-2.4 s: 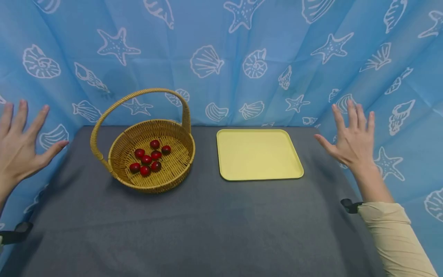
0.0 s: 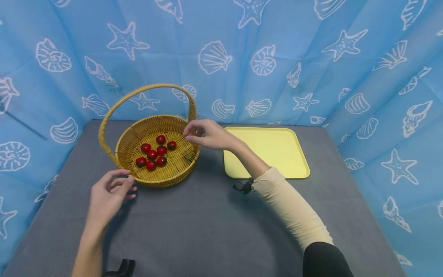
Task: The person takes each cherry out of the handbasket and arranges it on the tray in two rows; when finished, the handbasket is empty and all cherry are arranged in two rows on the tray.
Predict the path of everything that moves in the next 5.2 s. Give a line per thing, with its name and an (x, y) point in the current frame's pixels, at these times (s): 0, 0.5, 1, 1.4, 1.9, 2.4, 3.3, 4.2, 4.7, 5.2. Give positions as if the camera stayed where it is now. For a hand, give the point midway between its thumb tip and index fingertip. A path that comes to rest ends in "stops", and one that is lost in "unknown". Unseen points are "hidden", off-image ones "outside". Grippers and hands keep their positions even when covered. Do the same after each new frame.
red cherry: (161, 139) (161, 139) (161, 139) (161, 139) (161, 139) (160, 139) (158, 135) (181, 130) (212, 122) (230, 125)
right hand: (189, 138) (168, 131) (155, 125) (157, 128) (163, 135) (164, 138) (160, 135) (184, 130) (215, 123) (233, 126)

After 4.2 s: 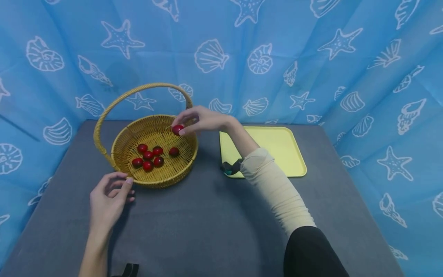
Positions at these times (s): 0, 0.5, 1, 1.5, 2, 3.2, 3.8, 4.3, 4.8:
red cherry: (178, 129) (209, 122) (227, 124) (231, 132) stops
right hand: (181, 130) (212, 122) (230, 125) (234, 134) (233, 135) (221, 125) (195, 128) (169, 131) (149, 127)

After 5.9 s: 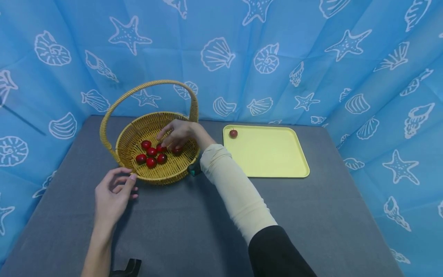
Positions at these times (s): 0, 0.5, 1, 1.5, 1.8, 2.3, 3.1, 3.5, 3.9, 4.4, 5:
red cherry: (161, 148) (161, 148) (162, 152) (164, 153) (163, 153) (164, 151) (172, 133) (190, 126) (216, 118) (240, 117) (254, 121)
right hand: (165, 142) (165, 146) (165, 151) (167, 152) (166, 152) (166, 149) (175, 133) (193, 126) (219, 117) (244, 117) (257, 121)

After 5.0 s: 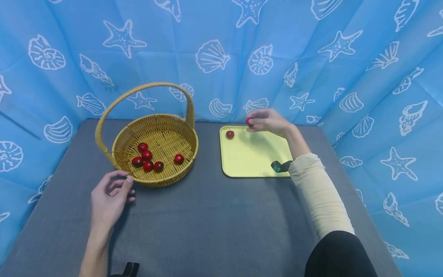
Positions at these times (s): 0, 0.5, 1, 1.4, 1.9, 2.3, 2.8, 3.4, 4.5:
red cherry: (250, 122) (250, 130) (248, 132) (248, 134) stops
right hand: (253, 122) (253, 130) (251, 134) (250, 136) (249, 137) (252, 133) (248, 125) (224, 124) (162, 134)

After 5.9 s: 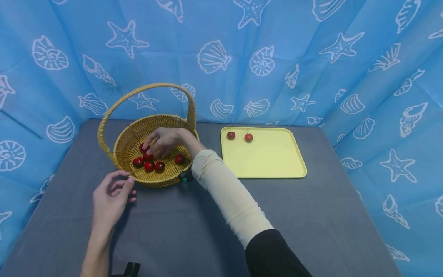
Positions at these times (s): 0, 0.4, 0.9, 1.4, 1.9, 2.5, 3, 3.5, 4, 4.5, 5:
red cherry: (147, 156) (149, 156) (152, 153) (157, 142) (168, 133) (198, 121) (229, 116) (254, 118) (263, 127) (265, 135) (266, 137)
right hand: (150, 151) (152, 156) (155, 153) (161, 143) (170, 133) (200, 122) (231, 116) (257, 120) (266, 128) (268, 137) (269, 138)

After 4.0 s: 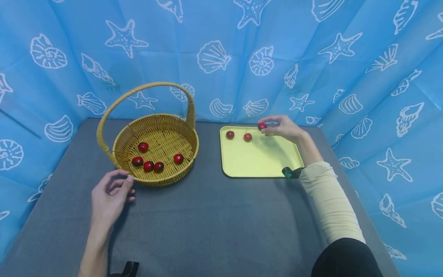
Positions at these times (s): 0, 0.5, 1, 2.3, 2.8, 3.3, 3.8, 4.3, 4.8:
red cherry: (262, 126) (264, 135) stops
right hand: (265, 128) (267, 137) (268, 138) (251, 126) (227, 127) (200, 131) (177, 131) (156, 129) (145, 131)

